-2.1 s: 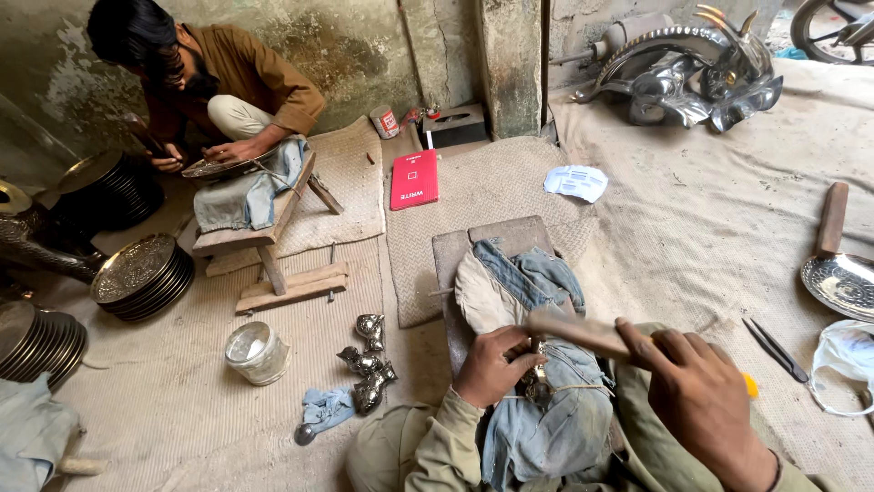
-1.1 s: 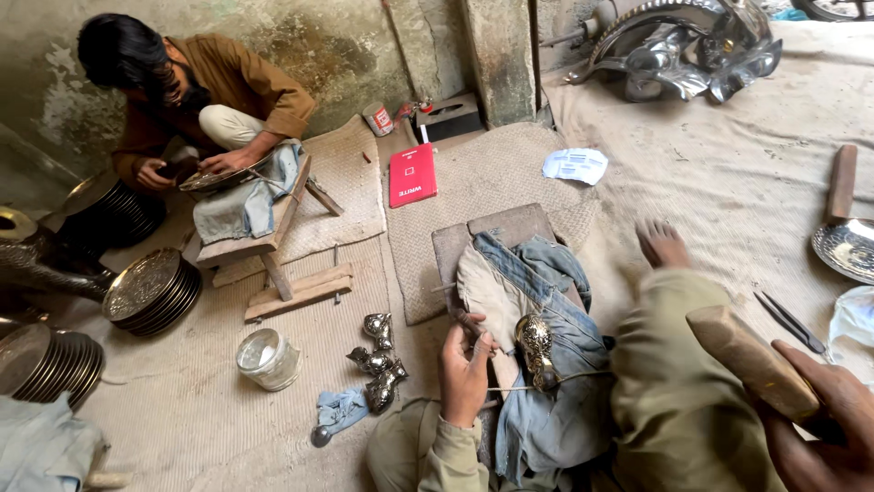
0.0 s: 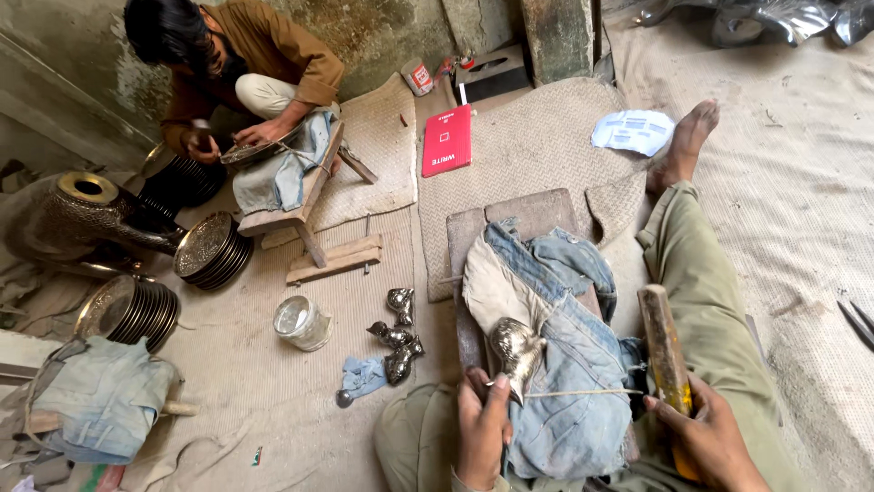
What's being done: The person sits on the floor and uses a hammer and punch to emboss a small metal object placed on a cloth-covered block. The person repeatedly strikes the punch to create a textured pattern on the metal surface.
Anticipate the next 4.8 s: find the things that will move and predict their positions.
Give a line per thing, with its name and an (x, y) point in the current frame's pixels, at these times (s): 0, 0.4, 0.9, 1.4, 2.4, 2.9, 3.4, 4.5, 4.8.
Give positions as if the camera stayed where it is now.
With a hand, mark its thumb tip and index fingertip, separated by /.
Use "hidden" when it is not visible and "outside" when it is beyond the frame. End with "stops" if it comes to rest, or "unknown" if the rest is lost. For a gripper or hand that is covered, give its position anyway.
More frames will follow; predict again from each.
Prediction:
wooden mallet with yellow handle: (669, 372) (605, 371) (563, 362) (589, 334) (637, 386) (621, 359) (626, 364) stops
small metal punch: (489, 384) (503, 400) (483, 407) (481, 380) (530, 371) (530, 376) (524, 378) stops
thin holding string: (580, 392) (580, 392) (537, 402) (546, 368) (597, 379) (635, 386) stops
left hand: (501, 378)/(494, 383) (524, 407)/(508, 384) (500, 401)/(503, 395) (494, 392)/(495, 378) (548, 385)/(534, 367) (546, 381)/(535, 372) (538, 379)/(532, 370) stops
right hand: (648, 403)/(651, 379) (593, 416)/(598, 384) (570, 409)/(572, 373) (583, 385)/(590, 348) (671, 425)/(647, 348) (674, 399)/(627, 332) (669, 400)/(624, 335) (661, 405)/(622, 344) (666, 407)/(625, 341)

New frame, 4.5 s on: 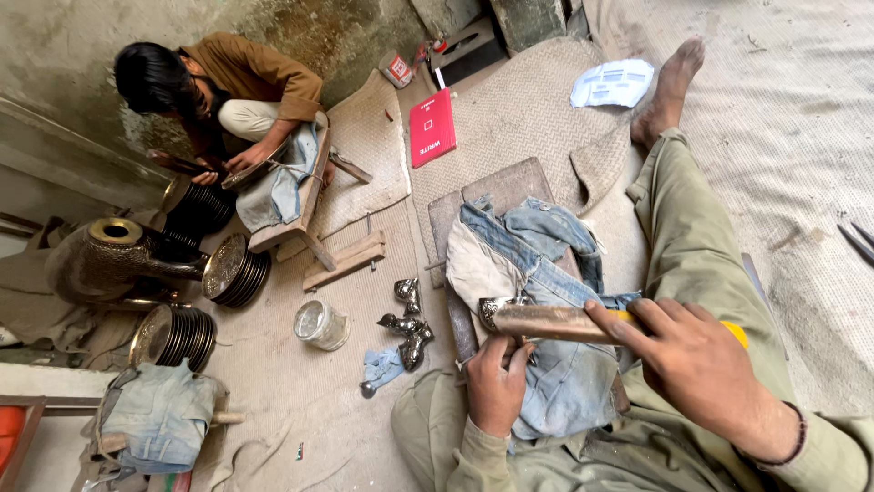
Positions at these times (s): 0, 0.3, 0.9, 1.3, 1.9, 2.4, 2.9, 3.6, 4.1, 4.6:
wooden mallet with yellow handle: (598, 325) (599, 325) (593, 336) (591, 333) (596, 330) (603, 342) (615, 335) (613, 348) (609, 353) (592, 344)
right hand: (644, 354)/(592, 302) (649, 356)/(596, 298) (647, 358)/(596, 303) (645, 353)/(596, 299) (648, 359)/(599, 307) (650, 363)/(604, 308) (654, 361)/(614, 310) (659, 361)/(616, 313) (658, 371)/(628, 325) (605, 375)/(599, 348)

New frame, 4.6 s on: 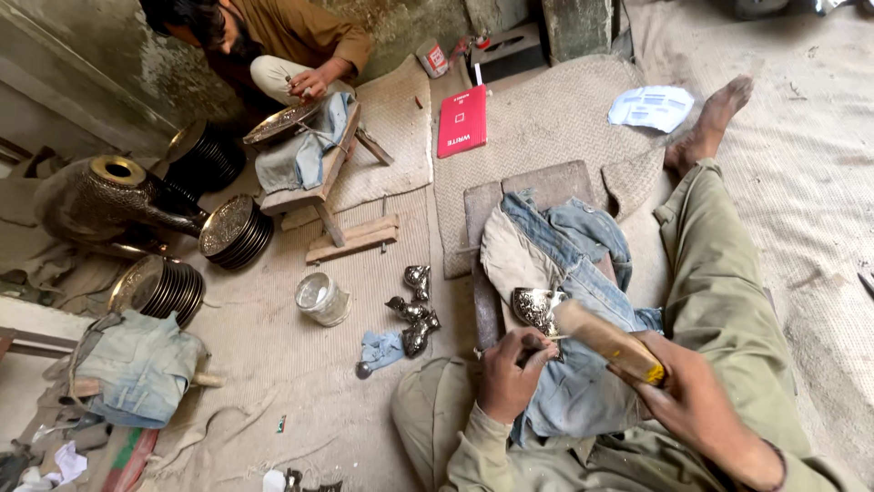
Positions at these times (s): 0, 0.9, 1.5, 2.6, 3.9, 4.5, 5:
wooden mallet with yellow handle: (617, 348) (636, 339) (628, 348) (636, 353) (640, 362) (622, 330) (605, 323)
right hand: (627, 381)/(624, 354) (671, 354)/(654, 309) (671, 360)/(654, 315) (677, 366)/(659, 324) (680, 379)/(672, 341) (651, 348)/(624, 296) (658, 347)/(617, 293)

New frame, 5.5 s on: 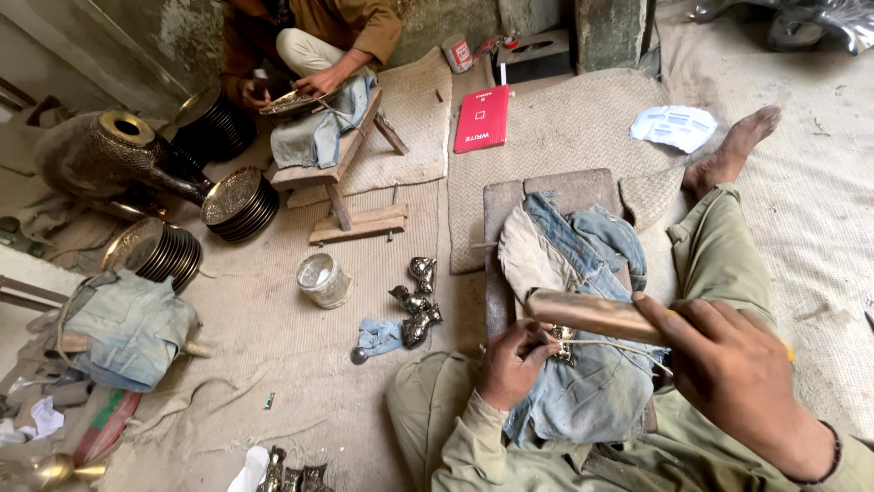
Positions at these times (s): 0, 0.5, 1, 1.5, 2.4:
right hand: (678, 353)/(640, 289) (673, 357)/(628, 292) (674, 349)/(634, 295) (685, 362)/(640, 308) (673, 345)/(640, 286)

